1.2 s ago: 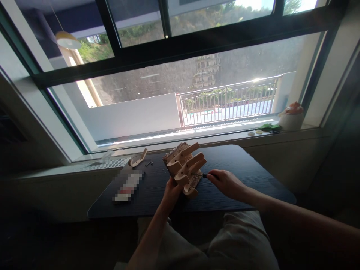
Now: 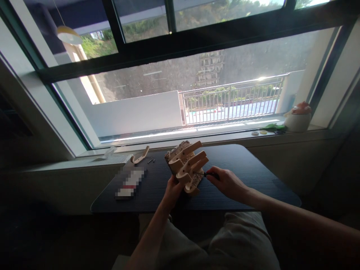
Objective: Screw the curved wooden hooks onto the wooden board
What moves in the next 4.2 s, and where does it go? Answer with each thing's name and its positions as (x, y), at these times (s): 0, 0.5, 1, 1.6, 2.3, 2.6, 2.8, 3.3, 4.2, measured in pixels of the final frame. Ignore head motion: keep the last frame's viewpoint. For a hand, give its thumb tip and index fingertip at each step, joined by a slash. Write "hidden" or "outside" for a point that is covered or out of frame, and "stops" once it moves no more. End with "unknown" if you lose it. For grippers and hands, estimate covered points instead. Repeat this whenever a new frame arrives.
right hand: (208, 175)/(207, 175) (212, 176)/(207, 174) (211, 178)/(206, 167) (209, 176)/(207, 170) (208, 177)/(205, 171) (211, 179)/(203, 177) (208, 173)/(207, 175) (209, 176)/(203, 176) (209, 173)/(212, 183)

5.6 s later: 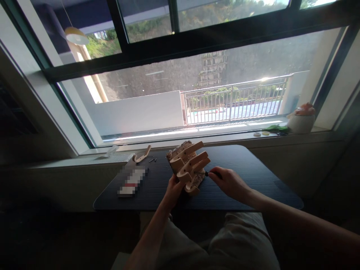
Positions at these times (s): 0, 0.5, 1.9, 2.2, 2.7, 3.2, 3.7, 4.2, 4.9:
right hand: (210, 173)/(210, 176) (212, 176)/(207, 176) (212, 176)/(204, 176) (211, 171)/(210, 174) (210, 177)/(204, 177) (213, 177)/(205, 165) (210, 168)/(211, 174) (214, 176)/(209, 176) (212, 174)/(205, 175)

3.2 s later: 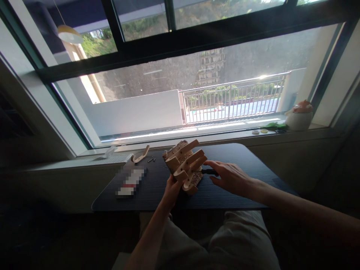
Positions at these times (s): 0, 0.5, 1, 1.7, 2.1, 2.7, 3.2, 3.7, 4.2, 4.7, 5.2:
wooden board with curved hooks: (184, 166) (185, 166) (184, 166) (184, 166) (192, 174) (186, 182) (187, 183) (186, 183) stops
black-handled screwdriver: (208, 171) (207, 170) (205, 171) (204, 171) (206, 158) (202, 158) (204, 162) (200, 161) (206, 159) (206, 164) (208, 151)
left hand: (186, 178)/(183, 170) (186, 178)/(184, 170) (185, 177)/(183, 170) (185, 177)/(183, 170) (183, 174)/(188, 173) (174, 194)/(172, 190) (179, 191)/(178, 188) (177, 191)/(175, 187) (176, 193)/(173, 187) (175, 190)/(174, 186) (169, 188)/(171, 182)
right hand: (212, 176)/(204, 164) (208, 167)/(210, 173) (213, 175)/(207, 174) (210, 173)/(203, 174) (201, 163)/(201, 160) (195, 161)/(197, 160) (200, 160)/(203, 160) (195, 158)/(200, 162) (201, 161)/(200, 161) (198, 166)/(198, 164) (196, 143)/(197, 147)

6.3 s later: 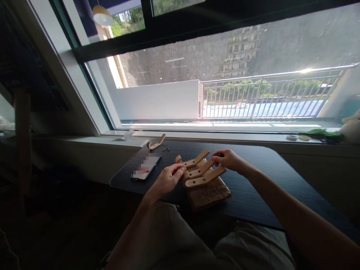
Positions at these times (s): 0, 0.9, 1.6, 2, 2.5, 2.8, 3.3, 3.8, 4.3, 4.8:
black-handled screwdriver: (219, 156) (224, 164) (225, 164) (228, 163) (213, 165) (209, 169) (205, 168) stops
left hand: (184, 168)/(187, 167) (201, 185)/(204, 178) (202, 181)/(200, 185) stops
right hand: (211, 159)/(211, 160) (214, 167)/(214, 169) (216, 168)/(215, 169) (220, 166)/(220, 161) (206, 143)/(213, 155) (205, 146)/(211, 157) (198, 148)/(200, 161) (205, 169)/(204, 168) (207, 165)/(208, 166) (204, 167)/(204, 167)

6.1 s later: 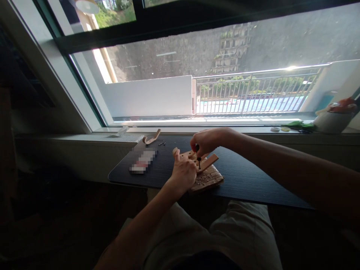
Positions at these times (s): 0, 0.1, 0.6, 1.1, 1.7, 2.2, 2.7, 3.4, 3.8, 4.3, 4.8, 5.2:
black-handled screwdriver: (199, 155) (199, 156) (201, 155) (203, 156) (220, 152) (209, 153) (201, 158) (201, 160) (203, 158) stops
right hand: (199, 157)/(197, 155) (201, 153)/(198, 154) (203, 155)/(200, 155) (203, 155)/(205, 155) (219, 149)/(221, 156) (207, 156)/(207, 156) (204, 157)/(199, 160) (202, 158)/(200, 159) (201, 157)/(204, 154) (197, 150)/(201, 151) (196, 150)/(201, 150) (200, 155)/(201, 153)

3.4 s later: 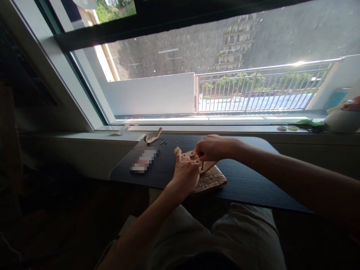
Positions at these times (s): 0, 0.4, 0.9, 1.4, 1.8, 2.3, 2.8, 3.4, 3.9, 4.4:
right hand: (204, 160)/(202, 160) (203, 159)/(206, 155) (198, 151)/(203, 152) (197, 151)/(203, 151) (202, 157)/(203, 154) (197, 154)/(198, 153) (203, 152)/(204, 152) (195, 151)/(199, 149) (197, 150)/(202, 150) (201, 155)/(204, 154)

